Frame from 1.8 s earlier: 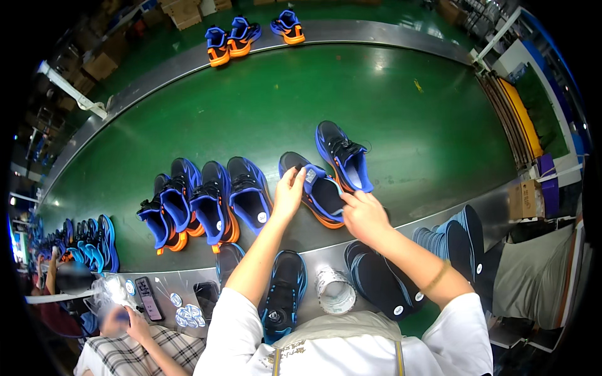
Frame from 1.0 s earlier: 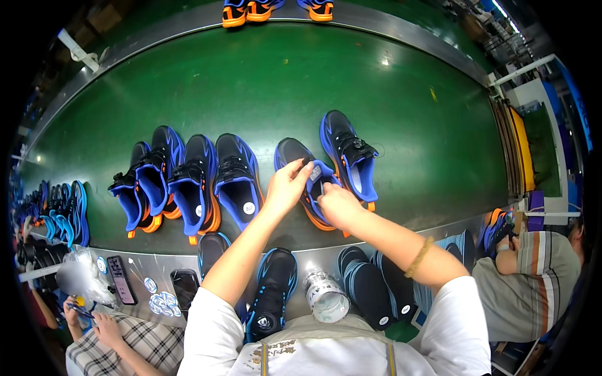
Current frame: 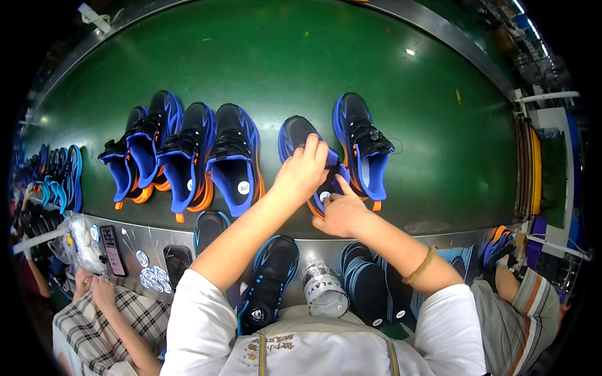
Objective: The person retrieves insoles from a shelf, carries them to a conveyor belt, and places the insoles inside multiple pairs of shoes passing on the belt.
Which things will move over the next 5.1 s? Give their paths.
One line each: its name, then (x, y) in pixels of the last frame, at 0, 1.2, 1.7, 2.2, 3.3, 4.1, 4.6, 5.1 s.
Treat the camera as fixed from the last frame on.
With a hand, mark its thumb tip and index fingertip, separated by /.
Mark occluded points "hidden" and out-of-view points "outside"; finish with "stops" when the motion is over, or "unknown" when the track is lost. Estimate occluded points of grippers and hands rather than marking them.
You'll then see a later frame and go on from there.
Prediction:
black, blue and orange sneaker: (309, 167) (163, 148) stops
black, blue and orange sneaker: (362, 149) (352, 157) (352, 172) (351, 174) hidden hidden hidden (240, 212)
black insole with blue underside: (325, 192) (282, 183) stops
black insole with blue underside: (395, 290) (397, 278) (398, 232) (417, 233) hidden hidden hidden hidden
left hand: (320, 168)/(321, 148) (361, 167)/(356, 121) (360, 143)/(346, 143) (343, 152)/(343, 139) (415, 360)/(412, 357) outside outside outside
right hand: (321, 221)/(331, 212) (388, 307)/(407, 291) (407, 237)/(404, 235) (409, 267)/(419, 258) outside outside outside outside

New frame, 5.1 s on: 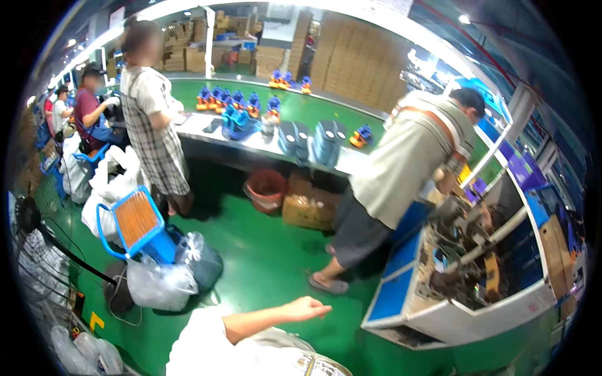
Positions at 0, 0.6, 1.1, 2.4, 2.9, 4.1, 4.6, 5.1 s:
black insole with blue underside: hidden (247, 218) (266, 123) (272, 111) (271, 115) (270, 116) (268, 111) (283, 109)
left hand: (332, 309)/(322, 318) (252, 223)/(250, 235) (259, 119)/(258, 122) (271, 108)/(271, 108) (271, 106)/(269, 111) (269, 105)/(268, 109) (265, 104)/(266, 105) (274, 100)/(273, 102)
right hand: (490, 366)/(499, 355) (259, 241)/(267, 234) (277, 134)/(278, 130) (270, 113)/(273, 114) (270, 117)/(272, 119) (267, 116)/(271, 123) (272, 122)/(273, 120) (286, 119)/(303, 114)

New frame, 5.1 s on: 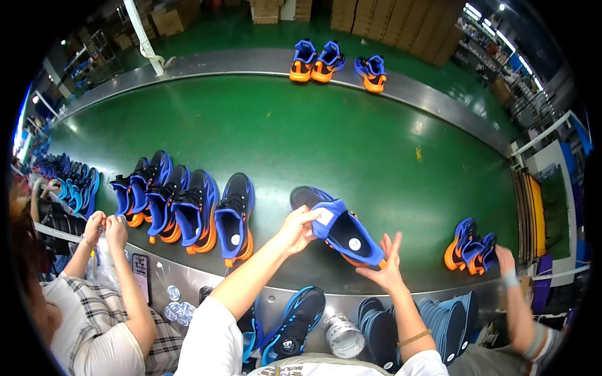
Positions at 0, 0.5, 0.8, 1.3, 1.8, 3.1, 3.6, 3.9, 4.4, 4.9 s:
black, blue and orange sneaker: (339, 228) (372, 103) (345, 40) (390, 133) (400, 72) (377, 234) stops
black, blue and orange sneaker: (327, 61) (327, 61) (327, 61) (327, 61) (327, 61) (321, 135) (320, 133) (322, 134) (318, 140) (339, 226)
black, blue and orange sneaker: (372, 73) (372, 73) (372, 73) (372, 73) (372, 73) (372, 73) (372, 73) (372, 73) (372, 73) (419, 169)
left hand: (319, 210)/(317, 211) (320, 275)/(318, 274) (331, 280)/(328, 277) (328, 272)/(326, 269) (332, 273)/(331, 270) (391, 346)/(390, 344) (400, 349)/(399, 346) (398, 347)/(398, 345) (408, 344)/(406, 343) (333, 251)/(330, 241)
right hand: (358, 269)/(396, 236) (380, 124)/(395, 115) (345, 53)/(371, 51) (420, 138)/(421, 125) (403, 85)/(423, 85) (318, 160)/(323, 154) (339, 173)/(325, 160) (345, 162)/(342, 156) (331, 175)/(335, 171) (426, 193)/(441, 176)

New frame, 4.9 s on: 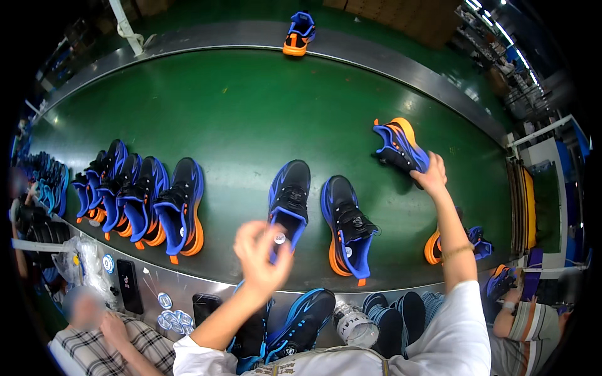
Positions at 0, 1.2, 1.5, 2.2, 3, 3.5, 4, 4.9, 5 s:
black, blue and orange sneaker: (403, 150) (387, 300) (266, 263) (219, 212) stops
black, blue and orange sneaker: (436, 246) (436, 246) (436, 246) (436, 246) (433, 235) (399, 236) (389, 233) stops
black insole with blue underside: hidden hidden (396, 334) (396, 334) (399, 326) (417, 334) (415, 250) (404, 245) (403, 244)
left hand: (286, 251)/(282, 239) (372, 370)/(385, 347) (285, 312)/(257, 293) (405, 231)/(407, 217) (452, 199)/(440, 199) (404, 235)/(405, 219) (393, 209)/(388, 211) (394, 219)/(389, 213) (395, 221)/(390, 214)
right hand: (409, 179)/(428, 160) (404, 220)/(376, 231) (444, 269)/(442, 249) (377, 352)/(391, 335) (377, 353)/(387, 335) (404, 356)/(413, 338) (414, 262)/(415, 260) (381, 245)/(383, 241) (382, 242)/(382, 236)

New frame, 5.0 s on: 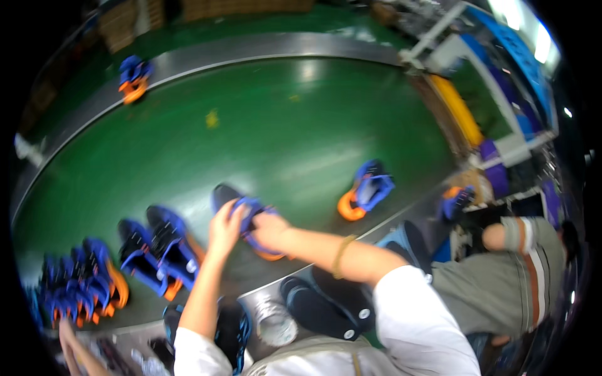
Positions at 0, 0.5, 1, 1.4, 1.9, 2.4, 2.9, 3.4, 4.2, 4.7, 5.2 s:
black, blue and orange sneaker: (249, 222) (253, 223) (250, 232) (248, 227) (241, 224) (232, 223) stops
black, blue and orange sneaker: (366, 191) (366, 191) (366, 191) (364, 189) (297, 211) (291, 213) (295, 216) (293, 216) (278, 218) (283, 221) (282, 223)
black insole with blue underside: (333, 300) (333, 300) (333, 300) (333, 300) (333, 300) (363, 286) (319, 231) (302, 220) hidden hidden hidden
left hand: (240, 208)/(236, 202) (245, 210)/(242, 204) (250, 238)/(236, 226) (272, 251)/(276, 240) (272, 244)/(269, 243) (291, 199)/(276, 184) (292, 194)/(285, 194) (294, 199)/(285, 195) (287, 200)/(283, 200) (289, 201)/(285, 201) (291, 205)/(287, 204)
right hand: (247, 233)/(251, 226) (278, 247)/(274, 237) (300, 272)/(296, 261) (350, 211)/(364, 195) (312, 253)/(311, 232) (374, 305)/(379, 289) (329, 240)/(330, 240) (311, 234)/(311, 231) (300, 223)/(300, 221) (298, 222)/(289, 215) (302, 228)/(292, 220)

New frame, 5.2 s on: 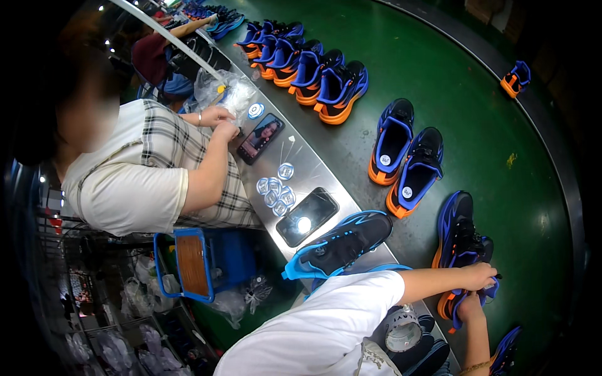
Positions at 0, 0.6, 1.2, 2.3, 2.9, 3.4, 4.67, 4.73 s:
black, blue and orange sneaker: (472, 282) (476, 281) (475, 275) (474, 277) (481, 275) (475, 273) (483, 272) (484, 268)
left hand: (491, 284)/(489, 279) (496, 285)/(497, 274) (496, 295)/(499, 282) (491, 279)/(495, 268) (498, 329)/(503, 326) (465, 297)/(467, 293) (495, 275)/(512, 257) (498, 266)/(515, 251)
right hand: (461, 300)/(465, 287) (463, 299)/(464, 286) (462, 276)/(466, 266) (464, 322)/(473, 314) (471, 325)/(480, 319) (467, 321)/(474, 319) (446, 328)/(455, 323) (453, 322)/(460, 316)

